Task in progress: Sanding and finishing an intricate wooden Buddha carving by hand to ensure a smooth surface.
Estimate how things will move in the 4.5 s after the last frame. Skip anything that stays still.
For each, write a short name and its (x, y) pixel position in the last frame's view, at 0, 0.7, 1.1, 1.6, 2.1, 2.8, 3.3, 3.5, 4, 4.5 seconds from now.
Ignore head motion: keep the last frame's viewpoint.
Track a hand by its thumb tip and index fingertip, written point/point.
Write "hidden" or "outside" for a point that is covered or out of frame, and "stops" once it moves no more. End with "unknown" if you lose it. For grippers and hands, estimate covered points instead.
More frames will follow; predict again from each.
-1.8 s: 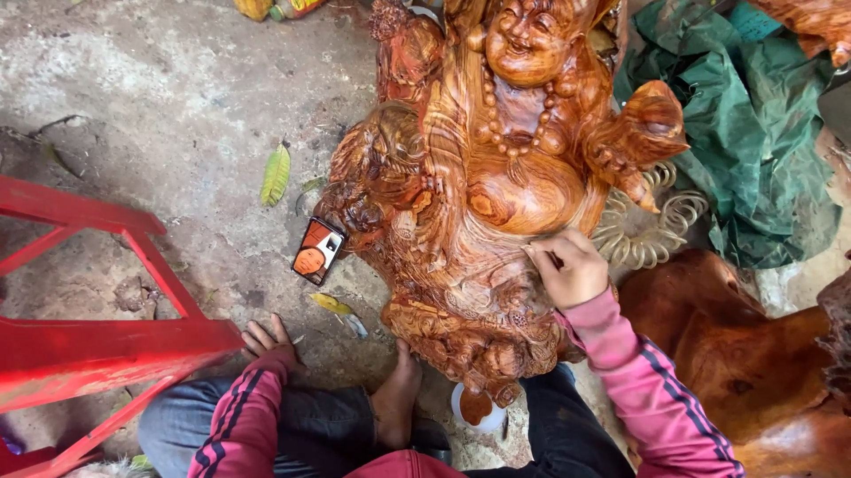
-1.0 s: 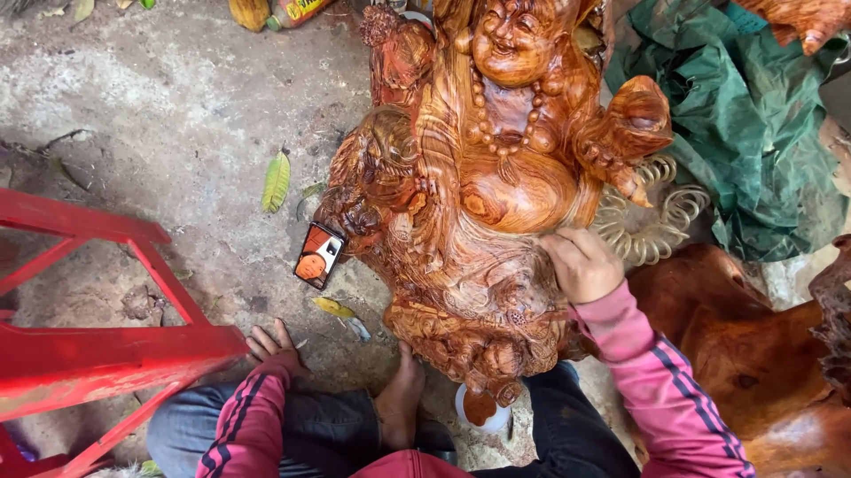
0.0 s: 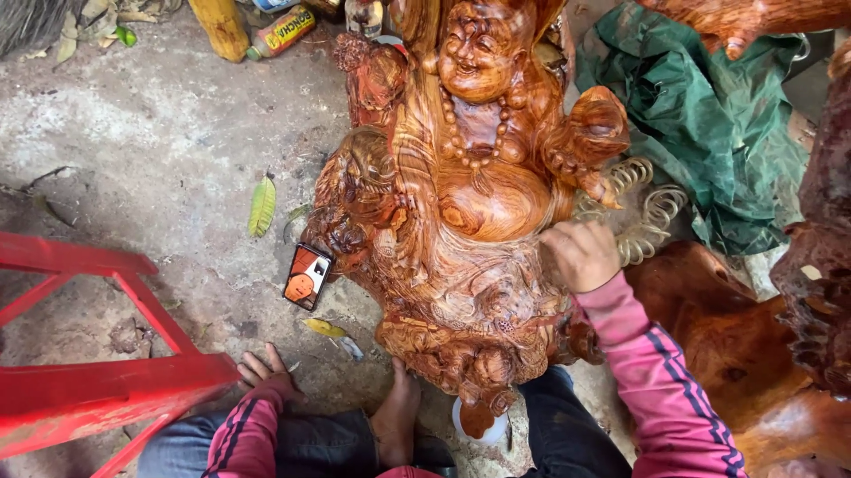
small folded piece of sandpaper: (543, 238) (541, 230) (543, 228) hidden hidden (566, 215) (565, 215) (568, 217) (563, 236) (562, 235)
left hand: (307, 400)/(266, 340) (311, 398)/(268, 337) (309, 397)/(267, 338) (295, 402)/(256, 341) (291, 409)/(249, 349) (308, 397)/(269, 339) stops
right hand: (550, 239)/(545, 233) (545, 235)/(538, 228) (550, 229)/(547, 225) (438, 434)/(433, 413) (463, 412)/(459, 414) (566, 221)/(569, 215) (567, 218)/(567, 211) (568, 217)/(569, 214) (563, 236)/(569, 229) (561, 234)/(562, 233)

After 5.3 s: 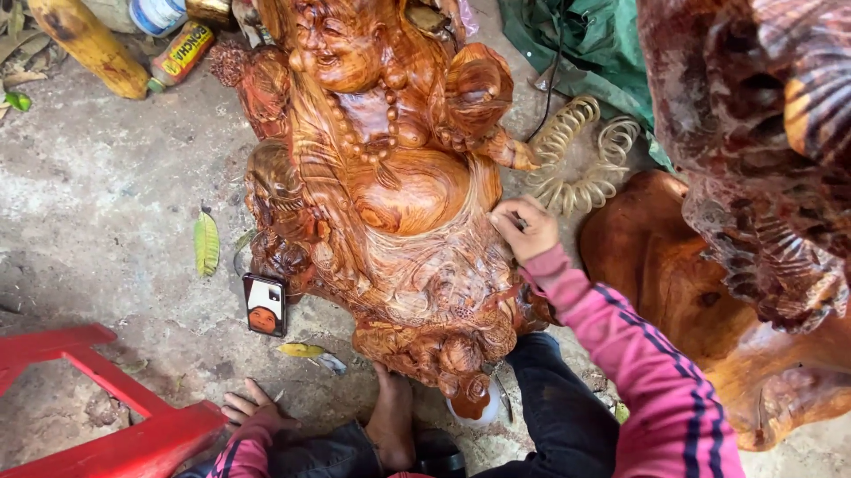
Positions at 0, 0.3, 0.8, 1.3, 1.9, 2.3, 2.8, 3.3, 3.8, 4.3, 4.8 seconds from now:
small folded piece of sandpaper: (493, 218) (483, 191) (484, 201) (470, 182) (491, 212) (482, 212) (488, 219) (495, 238) (508, 255) (503, 237) (499, 230)
right hand: (493, 219)/(493, 218) (484, 188)/(487, 184) (482, 196)/(486, 200) (474, 179)/(473, 176) (496, 205)/(498, 200) (481, 205)/(487, 206) (486, 216)/(492, 219) (494, 232)/(501, 235) (509, 254)/(514, 254) (500, 225)/(507, 227) (499, 230)/(505, 228)

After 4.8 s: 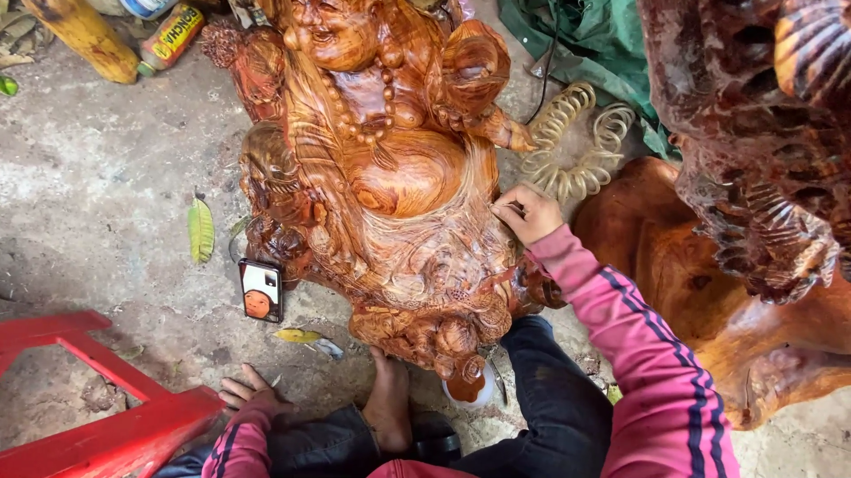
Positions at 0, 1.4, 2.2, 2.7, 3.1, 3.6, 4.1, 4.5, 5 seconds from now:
small folded piece of sandpaper: (496, 210) (498, 187) (500, 204) (499, 202) (500, 200) (504, 211) (500, 218) (499, 217) (507, 217)
right hand: (496, 209)/(502, 207) (503, 188)/(500, 177) (504, 195)/(500, 194) (502, 195)/(500, 200) (503, 191)/(504, 197) (507, 202)/(509, 212) (498, 211)/(505, 215) (500, 213)/(504, 213) (510, 213)/(520, 222)

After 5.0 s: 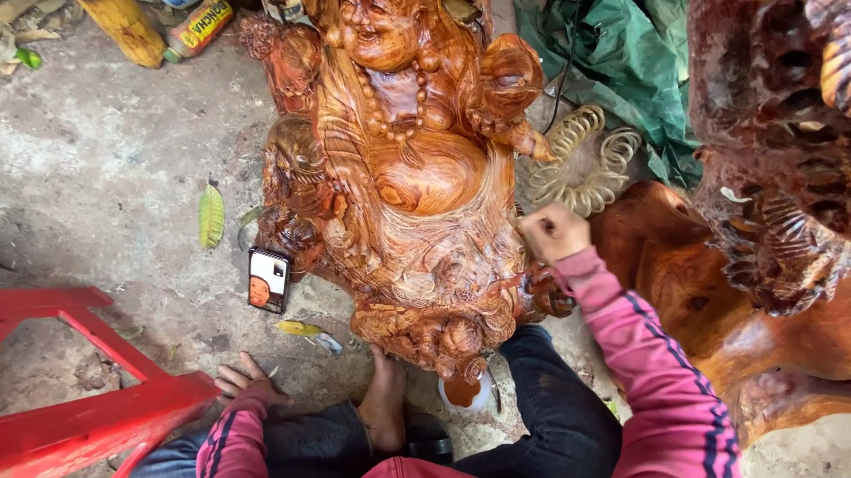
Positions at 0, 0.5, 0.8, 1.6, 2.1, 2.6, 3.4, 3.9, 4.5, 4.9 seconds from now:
small folded piece of sandpaper: (520, 224) (524, 233) (513, 222) (522, 236) (536, 235) (525, 240) (522, 219) (513, 196) (511, 206) (510, 208)
right hand: (523, 220)/(532, 230) (525, 232)/(529, 232) (513, 222)/(517, 221) (523, 224)/(527, 226) (538, 218)/(541, 221) (525, 230)/(530, 234) (521, 202)/(530, 198) (518, 182)/(527, 189) (518, 195)/(526, 196) (515, 201)/(526, 202)

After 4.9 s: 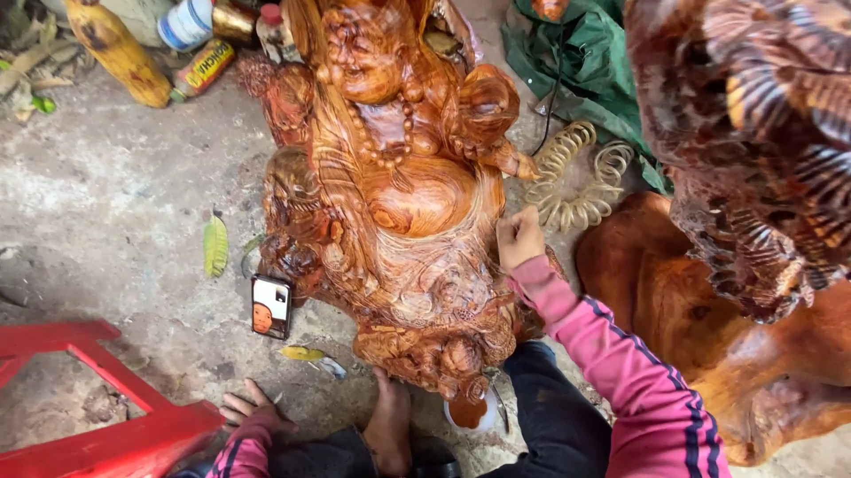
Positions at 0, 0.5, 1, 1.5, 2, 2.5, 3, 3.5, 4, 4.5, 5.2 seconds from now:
small folded piece of sandpaper: (500, 231) (502, 233) (510, 242) (508, 228) (504, 240) (508, 245) (517, 208) (517, 214) (514, 208) (516, 205) (518, 198)
right hand: (505, 223)/(515, 224) (506, 225)/(515, 228) (511, 221)/(510, 222) (510, 207)/(513, 215) (509, 217)/(512, 228) (509, 230)/(507, 219) (502, 237)/(491, 229) (501, 240)/(492, 233) (501, 232)/(491, 229) (501, 223)/(494, 225) (510, 215)/(502, 219)

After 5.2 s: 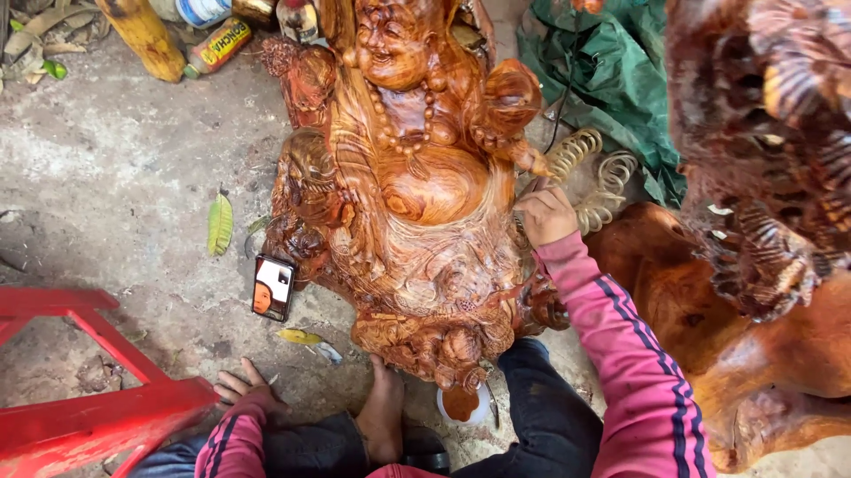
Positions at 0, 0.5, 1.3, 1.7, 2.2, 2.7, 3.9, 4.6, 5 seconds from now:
small folded piece of sandpaper: (535, 190) (540, 186) (528, 195) (532, 187) (525, 220) (501, 234) (510, 233) stops
right hand: (525, 206)/(516, 209) (528, 206)/(519, 203) (521, 208)/(513, 214) (524, 206)/(513, 202) (533, 204)/(531, 198) (513, 213)/(512, 212) (508, 208)/(508, 208) (503, 217)/(503, 212) (510, 221)/(508, 211)

